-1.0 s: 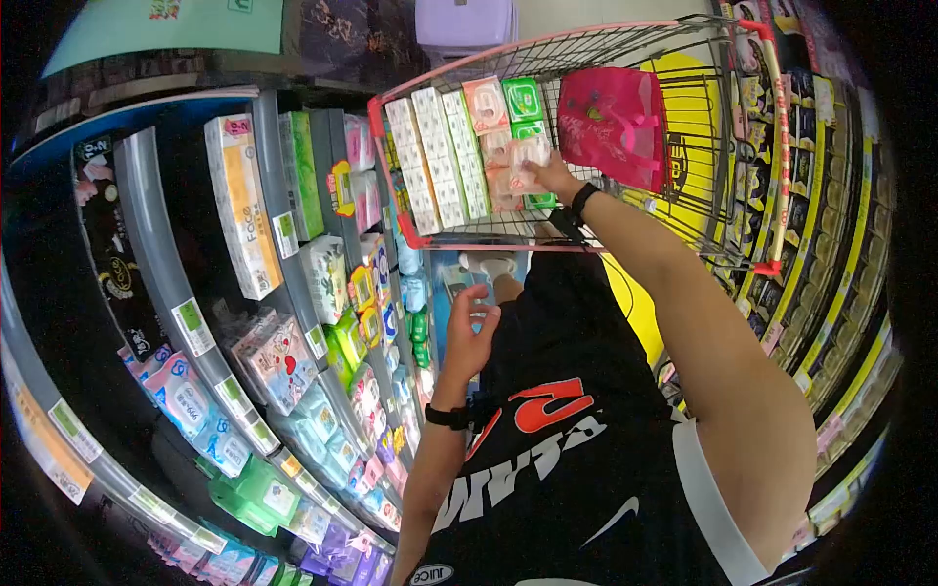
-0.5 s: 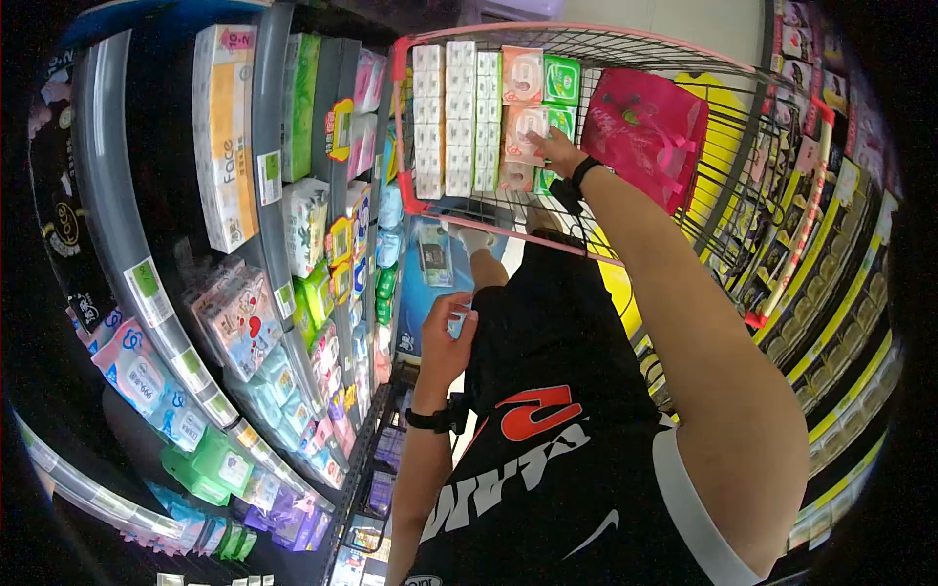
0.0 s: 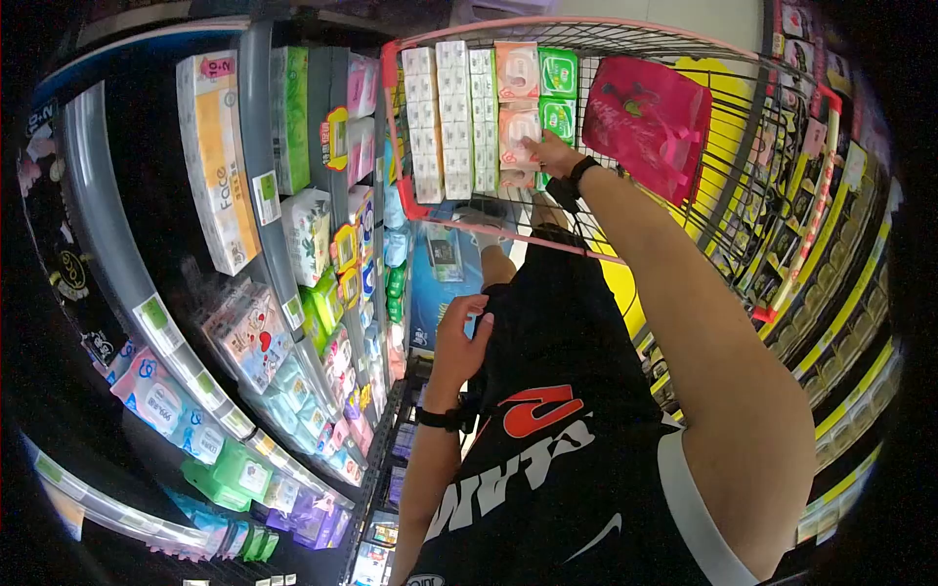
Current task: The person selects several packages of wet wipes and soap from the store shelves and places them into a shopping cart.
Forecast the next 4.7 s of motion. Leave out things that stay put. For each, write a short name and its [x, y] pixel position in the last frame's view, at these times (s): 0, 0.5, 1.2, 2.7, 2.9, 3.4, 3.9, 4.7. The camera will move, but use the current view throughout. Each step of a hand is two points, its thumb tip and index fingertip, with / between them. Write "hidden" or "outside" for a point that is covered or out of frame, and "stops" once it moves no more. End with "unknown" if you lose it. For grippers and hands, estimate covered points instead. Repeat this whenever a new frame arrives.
right hand: [520, 139]/[531, 136] [520, 127]/[534, 123] [523, 128]/[527, 115] outside unknown

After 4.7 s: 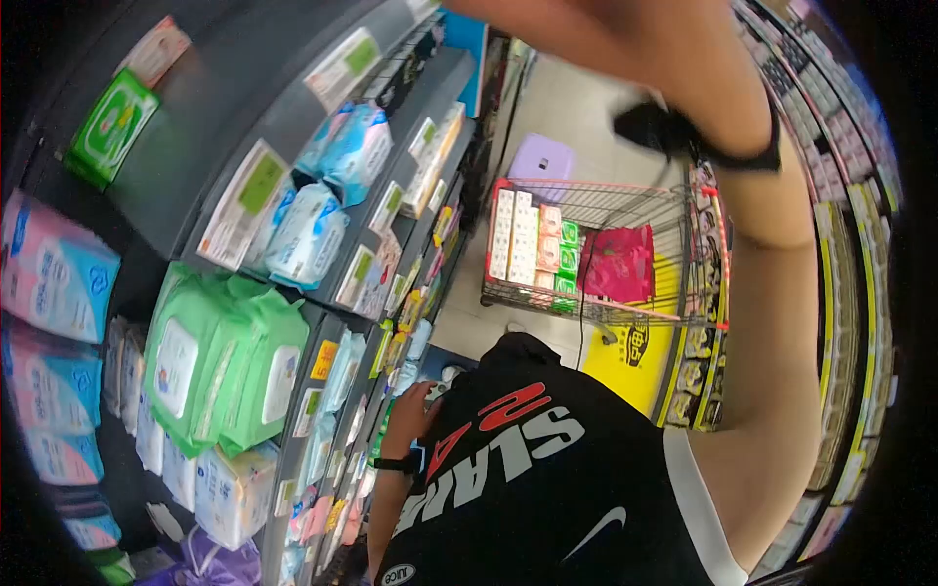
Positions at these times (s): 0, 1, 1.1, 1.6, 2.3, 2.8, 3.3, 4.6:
pink wet wipes pack: hidden [555, 290] [551, 293] [527, 291] [582, 232] [589, 270] [560, 298] [537, 291]

